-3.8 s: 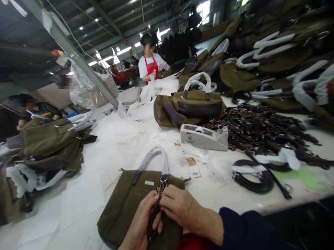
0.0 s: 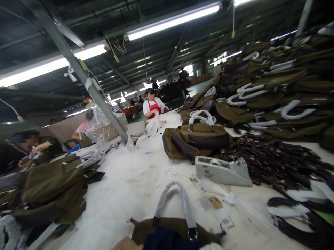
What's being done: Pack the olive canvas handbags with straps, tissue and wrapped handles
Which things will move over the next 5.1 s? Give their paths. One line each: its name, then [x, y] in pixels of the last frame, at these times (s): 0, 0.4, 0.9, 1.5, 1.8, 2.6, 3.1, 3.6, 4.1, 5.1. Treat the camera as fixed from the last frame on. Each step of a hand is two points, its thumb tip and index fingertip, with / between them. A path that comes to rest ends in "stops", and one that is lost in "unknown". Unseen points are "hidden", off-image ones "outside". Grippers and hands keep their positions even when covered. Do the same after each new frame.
olive canvas handbag with wrapped handles: [175, 235] [175, 235] [175, 235] [175, 235] [175, 235] [175, 235] outside [189, 230] [176, 238] [176, 238]
braided leather tassel charm: hidden hidden outside [180, 242] [181, 244] outside outside [197, 245] [197, 245] [188, 235]
white tissue sheet: [103, 226] [103, 217] outside outside outside outside outside outside outside outside

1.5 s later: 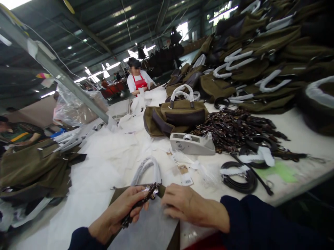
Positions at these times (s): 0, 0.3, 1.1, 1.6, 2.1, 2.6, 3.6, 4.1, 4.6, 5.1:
olive canvas handbag with wrapped handles: [142, 219] [142, 219] [142, 219] [138, 209] [146, 194] [144, 198] stops
braided leather tassel charm: [142, 201] [144, 202] [151, 215] [153, 206] [158, 201] [157, 201] [155, 194] [157, 197] [160, 195] [160, 196]
white tissue sheet: [151, 228] [149, 230] [165, 224] [165, 222] [165, 218] [164, 217] [150, 210] stops
left hand: [151, 190]/[151, 199] [151, 191]/[151, 202] [155, 203]/[158, 209] [159, 197]/[160, 201] [163, 195]/[162, 199] [162, 193]/[162, 196] [157, 196]/[160, 190] [158, 195]/[163, 191] stops
right hand: [167, 214]/[165, 208] [162, 224]/[167, 206] [161, 182]/[167, 183] [165, 171]/[170, 180] [172, 168]/[176, 172] [163, 181]/[165, 181] [162, 192]/[163, 190] [166, 205]/[161, 194] [163, 178]/[166, 175] [161, 172]/[160, 174]

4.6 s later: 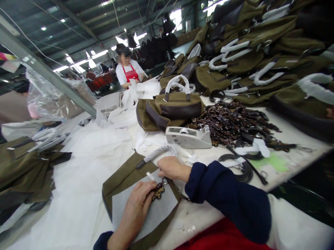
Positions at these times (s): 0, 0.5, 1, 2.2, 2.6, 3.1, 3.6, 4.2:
white tissue sheet: [146, 206] [145, 206] [143, 205] [135, 204] [137, 197] stops
left hand: [154, 192]/[159, 187] [153, 192]/[159, 188] [161, 194]/[161, 184] [151, 197]/[158, 191] [144, 198]/[150, 197] [153, 203]/[162, 189] [155, 197]/[156, 186] [152, 190]/[154, 189]
right hand: [159, 174]/[162, 170] [157, 168]/[156, 169] [156, 170]/[157, 171] [156, 189]/[161, 189] [161, 183]/[161, 186] [161, 182]/[162, 184] [160, 182]/[160, 182] [162, 183]/[162, 184]

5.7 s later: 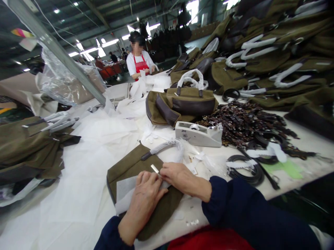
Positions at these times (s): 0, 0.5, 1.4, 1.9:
left hand: [165, 189]/[164, 183] [161, 183]/[164, 181] [164, 189]/[168, 183] [162, 192]/[167, 186]
right hand: [162, 177]/[165, 179] [164, 180]/[166, 181] [171, 198]/[165, 184] [178, 198]/[171, 188]

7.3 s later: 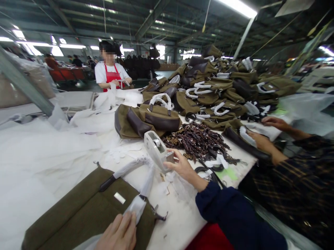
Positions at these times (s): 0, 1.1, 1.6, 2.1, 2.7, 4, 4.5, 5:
white tissue sheet: hidden [122, 223] [98, 249] outside outside outside outside outside
right hand: [165, 162]/[166, 152] [174, 160]/[177, 165] [140, 198]/[144, 203] [136, 216]/[139, 221] [138, 211]/[145, 209] [107, 238]/[105, 222] [111, 236]/[108, 235] outside/[112, 249]

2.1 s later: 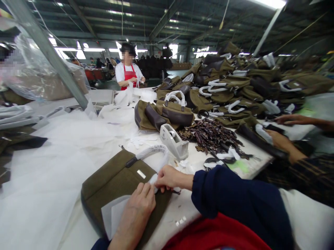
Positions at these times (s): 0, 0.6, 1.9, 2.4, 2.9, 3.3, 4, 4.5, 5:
olive canvas handbag with wrapped handles: [126, 195] [126, 195] [126, 195] [126, 195] [126, 195] [126, 195] [132, 186] stops
white tissue sheet: [127, 206] [124, 207] [128, 208] [125, 216] [125, 226] [132, 216] [147, 192] stops
left hand: [150, 193]/[154, 189] [147, 194]/[152, 187] [123, 206]/[126, 196] [107, 226]/[112, 228] [118, 240]/[120, 242] [122, 228]/[121, 220] [150, 194]/[141, 189] stops
right hand: [157, 186]/[161, 189] [159, 183]/[164, 182] [137, 197]/[135, 186] [139, 196]/[137, 195] [144, 206]/[141, 205] [151, 222]/[152, 211] [164, 181]/[163, 181] [186, 140]/[185, 143] [192, 143]/[193, 147]

